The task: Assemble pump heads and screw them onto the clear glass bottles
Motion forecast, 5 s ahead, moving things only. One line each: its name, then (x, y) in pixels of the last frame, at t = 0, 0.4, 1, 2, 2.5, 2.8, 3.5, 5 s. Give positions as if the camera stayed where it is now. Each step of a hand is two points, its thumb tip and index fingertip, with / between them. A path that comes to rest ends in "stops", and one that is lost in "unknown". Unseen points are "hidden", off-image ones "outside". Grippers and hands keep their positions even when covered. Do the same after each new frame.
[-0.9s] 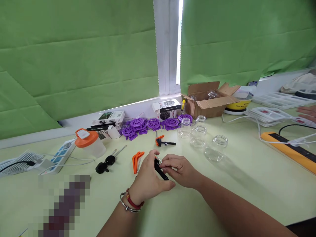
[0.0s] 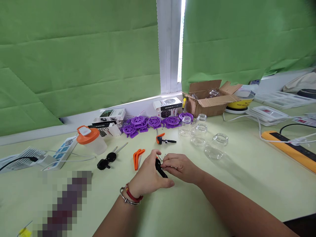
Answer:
black pump head with orange lever: (159, 167) (160, 168) (160, 169) (160, 171) (160, 171) (160, 171) (159, 171) (162, 173)
left hand: (174, 183)/(163, 156) (174, 186)/(164, 158) (174, 188)/(165, 160) (174, 192)/(167, 162) (174, 192)/(166, 163) (174, 193)/(167, 164) (173, 192)/(168, 165) (175, 196)/(169, 168)
right hand: (166, 168)/(161, 171) (165, 170)/(161, 174) (165, 173)/(162, 174) (163, 174)/(164, 176) (163, 173)/(163, 176) (163, 175)/(162, 175) (163, 176)/(160, 175) (164, 177)/(167, 180)

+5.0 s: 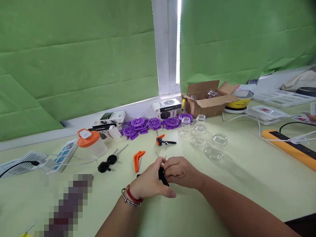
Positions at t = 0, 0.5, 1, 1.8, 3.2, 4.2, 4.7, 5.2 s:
black pump head with orange lever: (162, 174) (162, 174) (162, 174) (160, 172) stops
left hand: (175, 197)/(169, 169) (175, 197)/(169, 169) (174, 197)/(168, 169) (172, 192)/(167, 166) (171, 187)/(163, 163) stops
right hand: (164, 178)/(167, 181) (164, 176)/(170, 181) (165, 175)/(168, 179) (164, 174)/(165, 178) (166, 176)/(164, 173) (167, 176)/(165, 172) stops

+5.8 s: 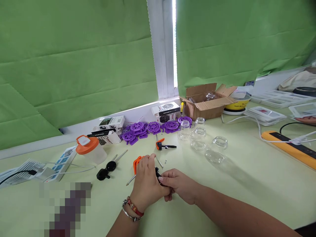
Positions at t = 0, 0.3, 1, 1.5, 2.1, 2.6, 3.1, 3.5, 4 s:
black pump head with orange lever: (157, 173) (158, 169) (153, 156) (143, 147) (146, 148) stops
black pump body with metal spout: (111, 166) (111, 166) (111, 166) (111, 166) (111, 166) (111, 168) (111, 168) (111, 162) (123, 169)
left hand: (164, 185)/(156, 156) (165, 182)/(156, 151) (153, 162)/(145, 150) (143, 148)/(141, 144) (145, 149)/(143, 146) (125, 155)/(124, 153) (113, 165)/(113, 167) (114, 157)/(113, 155) (123, 163)/(126, 158)
right hand: (159, 179)/(163, 191) (161, 178)/(162, 187) (166, 165)/(164, 167) (154, 152)/(153, 151) (156, 153)/(155, 152) (158, 157)/(156, 154) (152, 175)/(151, 173) (153, 200)/(148, 192) (156, 207)/(151, 199)

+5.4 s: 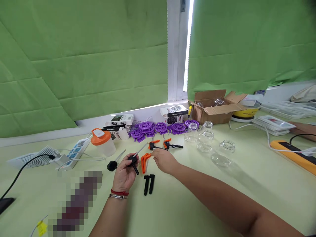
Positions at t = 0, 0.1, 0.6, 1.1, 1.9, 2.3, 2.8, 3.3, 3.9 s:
black pump body with metal spout: (132, 161) (133, 161) (133, 162) (137, 161) (150, 167) (150, 167) (151, 169) (160, 165) (164, 174)
orange bent lever: (145, 159) (146, 159) (145, 158) (167, 160) (186, 151) (182, 152) (182, 157) (181, 156) (175, 167)
left hand: (133, 161)/(133, 155) (133, 161)/(133, 155) (133, 161)/(133, 156) (137, 158)/(139, 155) (156, 160)/(154, 162) (155, 160)/(153, 163) (156, 161)/(155, 164) (170, 168)/(164, 159) (175, 178)/(171, 171)
right hand: (157, 160)/(153, 160) (156, 157)/(152, 157) (154, 156)/(152, 156) (167, 156)/(164, 155) (176, 153)/(175, 152) (176, 162)/(171, 153) (187, 167)/(171, 156) (182, 163)/(176, 157) (180, 177)/(173, 169)

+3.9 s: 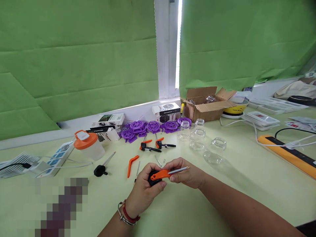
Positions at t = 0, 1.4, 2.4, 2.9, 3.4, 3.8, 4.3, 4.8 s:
black pump body with metal spout: (154, 178) (157, 182) (133, 163) (141, 167) (152, 170) (160, 174) (159, 175) (157, 176)
orange bent lever: (162, 174) (166, 181) (136, 156) (144, 159) (152, 163) (157, 171) (158, 170) (148, 161)
thin metal rod: (158, 161) (158, 161) (158, 161) (160, 160) (172, 157) (156, 162) (157, 166) (149, 166)
left hand: (165, 182)/(162, 174) (159, 178)/(162, 173) (131, 156)/(134, 152) (138, 158)/(143, 156) (141, 159)/(155, 159) (151, 160)/(164, 169) (155, 167)/(163, 170) (151, 164)/(159, 169)
right hand: (171, 181)/(163, 172) (170, 191)/(166, 181) (162, 165)/(165, 170) (167, 162)/(165, 164) (175, 147)/(173, 149) (156, 151)/(156, 155) (160, 158)/(157, 162) (156, 169)/(153, 176)

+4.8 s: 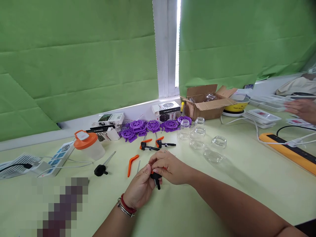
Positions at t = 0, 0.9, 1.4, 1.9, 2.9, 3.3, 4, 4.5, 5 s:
black pump body with metal spout: (156, 176) (135, 158) (138, 160) (145, 163) (143, 164) (143, 164) (144, 164) (143, 168) (143, 170)
orange bent lever: (148, 161) (135, 151) (138, 152) (146, 156) (146, 156) (145, 155) (146, 156) (144, 159) (141, 162)
thin metal rod: (148, 166) (138, 166) (142, 168) (146, 173) (148, 172) (148, 172) (148, 173) stops
black plastic pump tube: hidden (150, 184) (157, 171) (156, 176) (155, 174) (155, 173) (156, 174) (156, 176) (152, 182)
left hand: (150, 164)/(159, 168) (130, 158)/(134, 151) (134, 157)/(139, 154) (140, 159)/(145, 157) (138, 160)/(142, 154) (138, 160)/(141, 154) (139, 161)/(142, 155) (139, 164)/(139, 156) (135, 168)/(139, 163)
right hand: (156, 169)/(153, 176) (149, 186)/(152, 185) (157, 174)/(155, 170) (156, 181)/(156, 178) (158, 178)/(155, 177) (158, 177)/(155, 175) (155, 179)/(155, 177) (153, 181)/(155, 178) (151, 187)/(153, 181)

